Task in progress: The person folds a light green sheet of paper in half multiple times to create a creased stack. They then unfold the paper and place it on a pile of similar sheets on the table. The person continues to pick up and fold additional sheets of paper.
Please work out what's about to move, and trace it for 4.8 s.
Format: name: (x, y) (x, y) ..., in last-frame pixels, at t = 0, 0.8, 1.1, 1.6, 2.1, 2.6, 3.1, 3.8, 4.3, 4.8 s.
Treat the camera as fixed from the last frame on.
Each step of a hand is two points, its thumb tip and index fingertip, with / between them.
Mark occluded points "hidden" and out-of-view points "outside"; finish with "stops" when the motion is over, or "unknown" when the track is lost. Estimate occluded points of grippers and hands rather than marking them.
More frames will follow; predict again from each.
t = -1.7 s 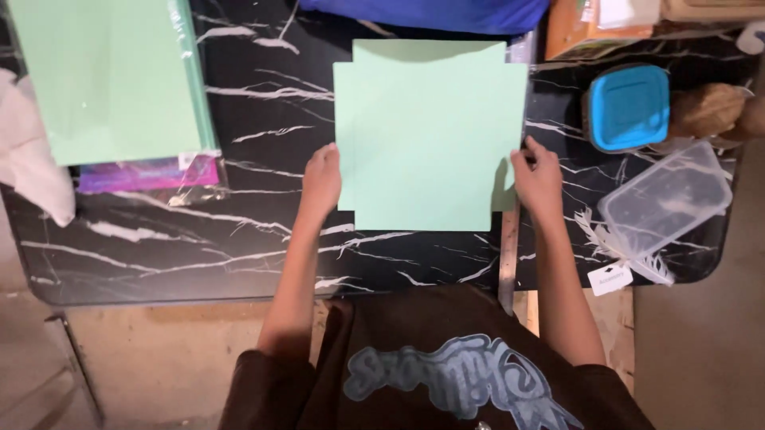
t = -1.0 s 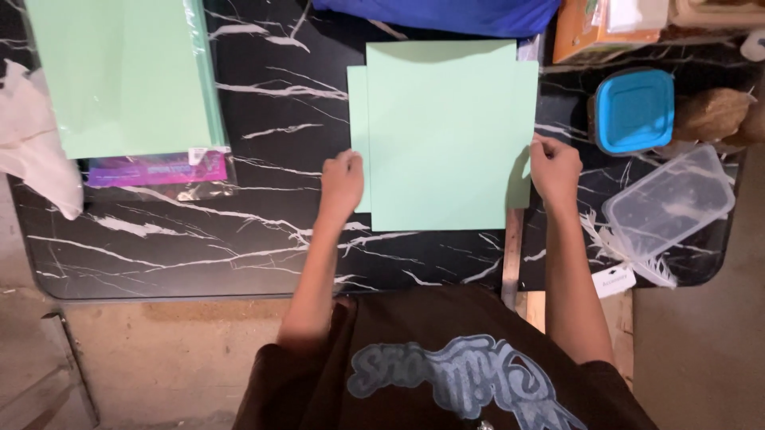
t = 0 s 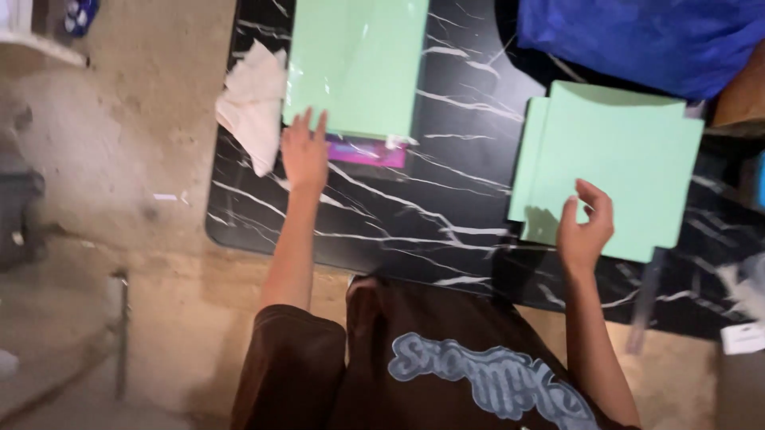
light green paper sheet: hidden (349, 93) (350, 101) (363, 221) (479, 169) (479, 173) (477, 180) (469, 252) hidden hidden
light green paper sheet: hidden hidden hidden hidden hidden (356, 89) (330, 139) (474, 157) (479, 172) (481, 171)
left hand: (325, 142)/(322, 110) (318, 154)/(320, 156) (323, 174)/(329, 161) (292, 274)/(294, 254) (339, 160)/(359, 169) (336, 164)/(357, 164) (277, 174)/(271, 165) (458, 232)/(472, 219) (369, 156)/(370, 158) (321, 111)/(328, 130)
right hand: (575, 196)/(582, 182) (454, 178)/(453, 167) (418, 193)/(427, 160) (412, 228)/(411, 205) (516, 187)/(523, 187) (506, 194)/(514, 193) (506, 198)/(512, 199) (524, 192)/(511, 202) (509, 196)/(510, 206) (511, 198)/(512, 202)

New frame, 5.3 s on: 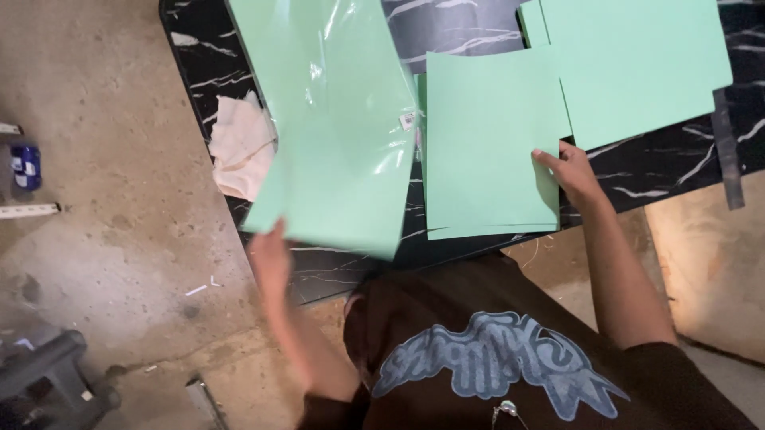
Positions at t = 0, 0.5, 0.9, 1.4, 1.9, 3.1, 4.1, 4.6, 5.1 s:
light green paper sheet: (494, 137) (493, 142) (465, 98) hidden hidden hidden hidden hidden hidden
light green paper sheet: (337, 167) (322, 139) (489, 159) (484, 147) (486, 144) (488, 140) hidden hidden hidden
light green paper sheet: hidden hidden hidden hidden (318, 68) (339, 239) (476, 143) (484, 147) (483, 145)
light green paper sheet: hidden hidden hidden hidden hidden hidden hidden (313, 78) (322, 149)
left hand: (279, 215)/(284, 213) (439, 247)/(443, 224) (505, 201)/(501, 196) (422, 169)/(419, 160) (315, 131)/(336, 149) (342, 260)/(323, 254) (320, 142)/(315, 149) (302, 143)/(312, 152) (284, 212)/(288, 206)

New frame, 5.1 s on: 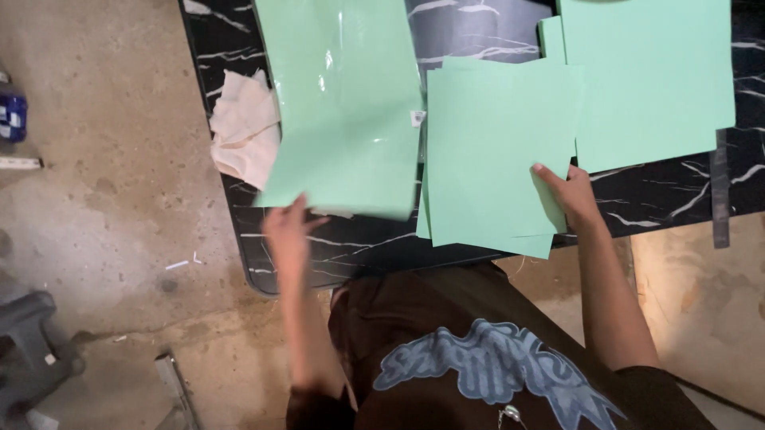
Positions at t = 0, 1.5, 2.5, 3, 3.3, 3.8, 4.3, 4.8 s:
light green paper sheet: (347, 137) (508, 145) (515, 145) hidden hidden hidden hidden hidden
light green paper sheet: hidden (351, 59) (354, 180) (443, 133) (490, 139) (509, 153) stops
light green paper sheet: hidden hidden hidden hidden hidden hidden (348, 71) (350, 103)
left hand: (301, 197)/(305, 191) (309, 124)/(337, 137) (291, 244)/(300, 247) (487, 233)/(508, 185) (503, 212)/(522, 191) (394, 151)/(379, 138) (325, 120)/(335, 137) (327, 175)/(331, 173)
right hand: (540, 169)/(546, 182) (550, 167)/(554, 172) (554, 166)/(558, 168) (547, 174)/(548, 177) (551, 165)/(544, 182) (536, 170)/(548, 169) stops

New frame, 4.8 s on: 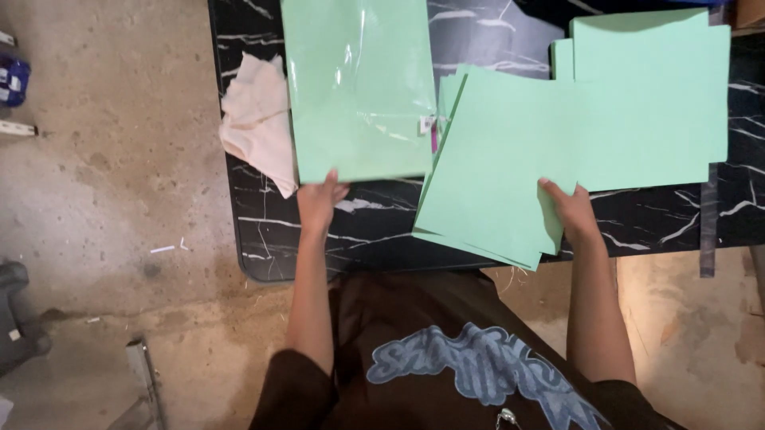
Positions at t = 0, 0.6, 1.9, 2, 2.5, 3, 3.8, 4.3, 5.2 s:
light green paper sheet: (362, 102) (402, 190) (513, 158) (514, 159) (515, 163) hidden hidden hidden hidden
light green paper sheet: hidden hidden (359, 61) (360, 64) (375, 148) (531, 218) (489, 169) (504, 175) (499, 174)
light green paper sheet: hidden hidden hidden hidden hidden hidden hidden (354, 64) (355, 107)
left hand: (332, 170)/(335, 169) (385, 207)/(386, 183) (338, 135)/(341, 116) (334, 134)/(340, 121) (390, 241)/(387, 242) (498, 119)/(496, 113) (339, 142)/(315, 100) (321, 122)/(322, 117) (312, 178)/(309, 169)

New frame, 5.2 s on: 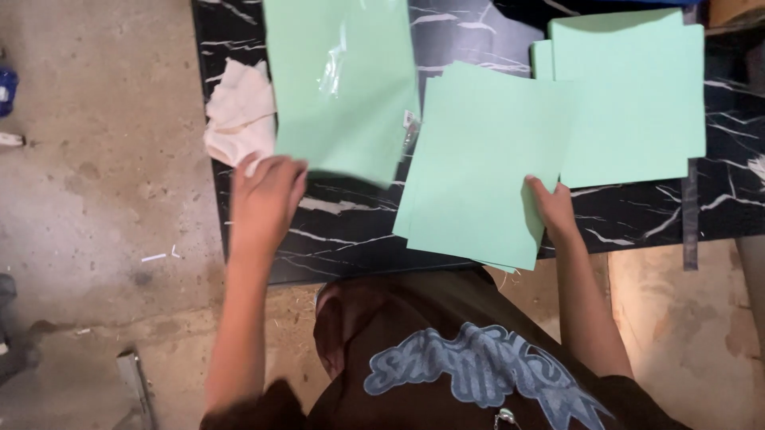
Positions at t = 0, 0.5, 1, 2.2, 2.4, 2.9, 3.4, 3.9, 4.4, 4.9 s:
light green paper sheet: (490, 170) (525, 153) hidden hidden hidden hidden hidden hidden hidden hidden
light green paper sheet: (343, 102) (473, 158) (464, 174) (482, 177) (480, 173) hidden hidden hidden hidden hidden
light green paper sheet: hidden hidden hidden (344, 97) (346, 131) (626, 239) (480, 174) (472, 174) (485, 175) (486, 171)
left hand: (302, 174)/(299, 165) (439, 71)/(441, 60) (439, 96)/(443, 67) (335, 165)/(331, 174) (357, 214)/(358, 221) (524, 161)/(529, 152) (457, 102)/(456, 82) (308, 149)/(302, 116) (310, 136)/(309, 125) (315, 131)/(314, 124)
right hand: (530, 179)/(529, 187) (521, 182)/(520, 194) (503, 190)/(508, 197) (528, 187)/(523, 197) (527, 186)/(523, 195) (522, 190)/(517, 197) (544, 178)/(520, 189) (517, 190)/(520, 200) (527, 193)/(529, 195) (525, 191)/(526, 192)

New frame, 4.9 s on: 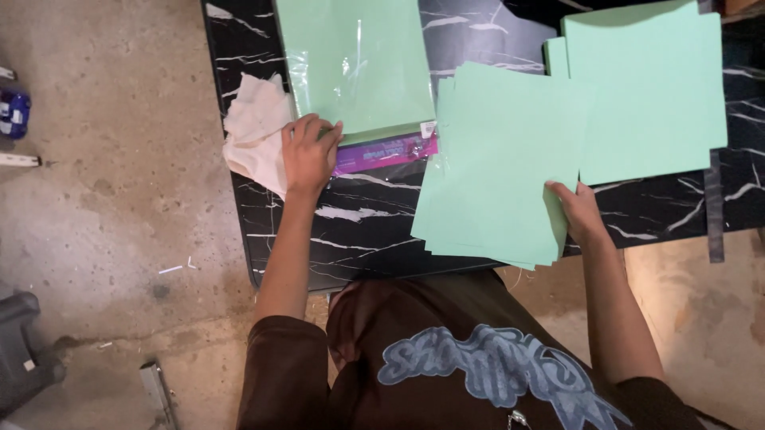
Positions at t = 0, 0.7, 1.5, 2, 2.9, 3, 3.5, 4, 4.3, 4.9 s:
light green paper sheet: (356, 66) (356, 78) (376, 154) (569, 188) (498, 169) (504, 167) (504, 158) (506, 162) stops
light green paper sheet: hidden hidden hidden hidden hidden hidden (362, 48) (358, 52) (361, 59) (360, 68)
left hand: (342, 135)/(341, 128) (337, 139)/(331, 137) (413, 253)/(415, 253) (526, 158)/(528, 155) (476, 92)/(479, 85) (473, 101)/(478, 88) (339, 137)/(341, 109) (335, 135)/(340, 134) (338, 139)/(336, 138) (355, 145)/(341, 153)
right hand: (550, 184)/(550, 185) (546, 183)/(546, 185) (546, 182)/(545, 185) (545, 189)/(542, 180) (572, 170)/(542, 177) (579, 169)/(548, 177) (556, 176)/(557, 188) stops

